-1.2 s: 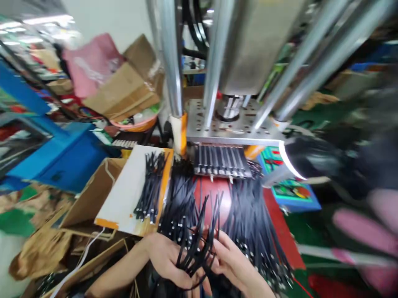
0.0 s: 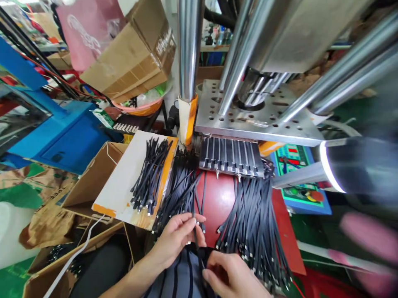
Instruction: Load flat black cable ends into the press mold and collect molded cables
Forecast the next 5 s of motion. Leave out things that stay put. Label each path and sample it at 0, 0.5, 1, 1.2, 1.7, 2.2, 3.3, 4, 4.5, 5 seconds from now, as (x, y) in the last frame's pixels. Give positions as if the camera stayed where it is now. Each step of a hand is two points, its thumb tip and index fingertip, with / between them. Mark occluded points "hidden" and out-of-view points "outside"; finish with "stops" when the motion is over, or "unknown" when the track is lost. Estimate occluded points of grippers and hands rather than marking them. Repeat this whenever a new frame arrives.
pair of flat black cables: (200, 207) (212, 212) (227, 228) (234, 227) (229, 222) (223, 214) (208, 150) stops
left hand: (194, 220)/(202, 221) (221, 233)/(219, 245) (235, 249)/(238, 265) (238, 259)/(238, 271) (245, 209)/(247, 216) (246, 198)/(233, 203) (206, 173)/(212, 162) (215, 156)/(213, 142) (201, 166)/(199, 165) (208, 223)/(205, 227)
right hand: (207, 256)/(211, 265) (228, 233)/(228, 242) unknown

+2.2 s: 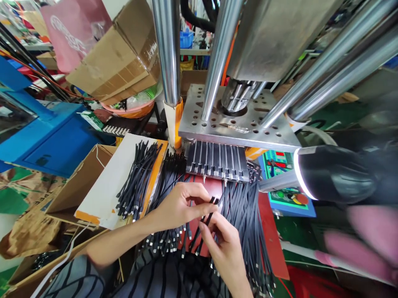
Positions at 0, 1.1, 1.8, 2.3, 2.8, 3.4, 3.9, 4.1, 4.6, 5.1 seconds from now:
pair of flat black cables: (205, 219) (195, 154) (201, 155) (197, 155) stops
pair of flat black cables: hidden hidden hidden hidden (192, 214) (201, 232) (205, 234) (208, 243) (212, 222) (209, 218)
left hand: (221, 205)/(212, 209) (192, 177)/(198, 166) (200, 160)/(200, 146) (186, 170)/(185, 169) (191, 228)/(189, 233) (189, 232)/(183, 245) (207, 240)/(202, 254) (212, 256)/(206, 271) (220, 205)/(218, 213) (225, 204)/(215, 208)
right hand: (201, 223)/(206, 239) (196, 147)/(198, 150) (208, 150)/(202, 143) (203, 185)/(203, 179) (192, 240)/(192, 248) (198, 240)/(199, 244) (199, 275)/(201, 289) (203, 278)/(202, 274) (209, 226)/(206, 236) (207, 217)/(204, 224)

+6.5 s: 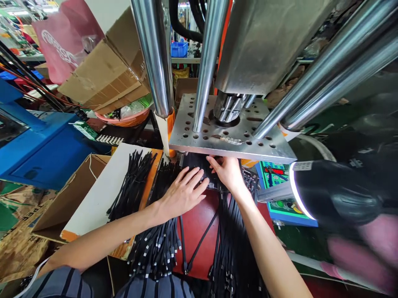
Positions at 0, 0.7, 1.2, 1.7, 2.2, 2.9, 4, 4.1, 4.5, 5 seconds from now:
pair of flat black cables: hidden hidden (192, 239) (195, 255) (193, 274) (210, 257) (210, 170) (214, 170) (218, 170) (220, 169)
left hand: (204, 196)/(208, 181) (207, 156)/(208, 154) (168, 268)/(173, 261) (179, 270)/(179, 277) (201, 291)/(200, 294) (230, 240)/(226, 243) (213, 158)/(211, 162) (212, 161)/(212, 157) (214, 192)/(220, 185) (222, 204)/(223, 181)
right hand: (209, 159)/(208, 162) (214, 146)/(209, 142) (188, 262)/(184, 264) (196, 267)/(196, 270) outside (206, 262)/(204, 271) (224, 193)/(233, 207) (221, 174)/(230, 186) (218, 163)/(220, 171) (234, 178)/(223, 170)

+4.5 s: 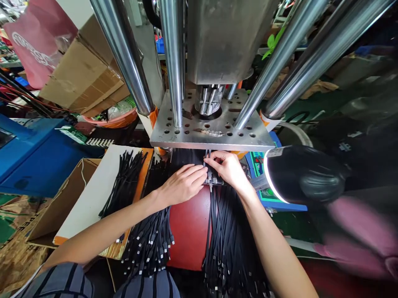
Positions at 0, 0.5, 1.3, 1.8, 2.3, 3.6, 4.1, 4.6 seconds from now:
pair of flat black cables: hidden hidden hidden hidden (202, 229) (195, 252) (202, 248) (206, 249)
left hand: (202, 186)/(208, 178) (211, 197)/(211, 174) (202, 158)/(204, 154) (169, 213)/(167, 215) (189, 248)/(184, 256) (200, 281)/(195, 297) (210, 233)/(211, 231) (213, 231)/(217, 231)
right hand: (204, 157)/(207, 165) (221, 170)/(211, 163) (218, 166)/(213, 153) (213, 231)/(215, 236) (216, 235)/(219, 243) outside (198, 253)/(196, 268) (212, 253)/(205, 247)

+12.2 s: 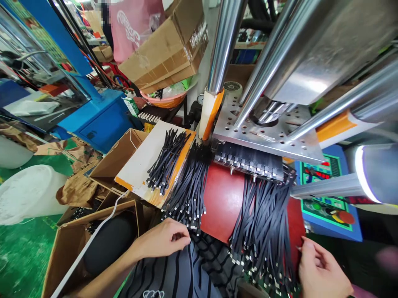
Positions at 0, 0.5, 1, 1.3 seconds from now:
left hand: (186, 242)/(188, 249) (194, 260)/(196, 264) (208, 241)/(213, 248) (188, 244)/(189, 251)

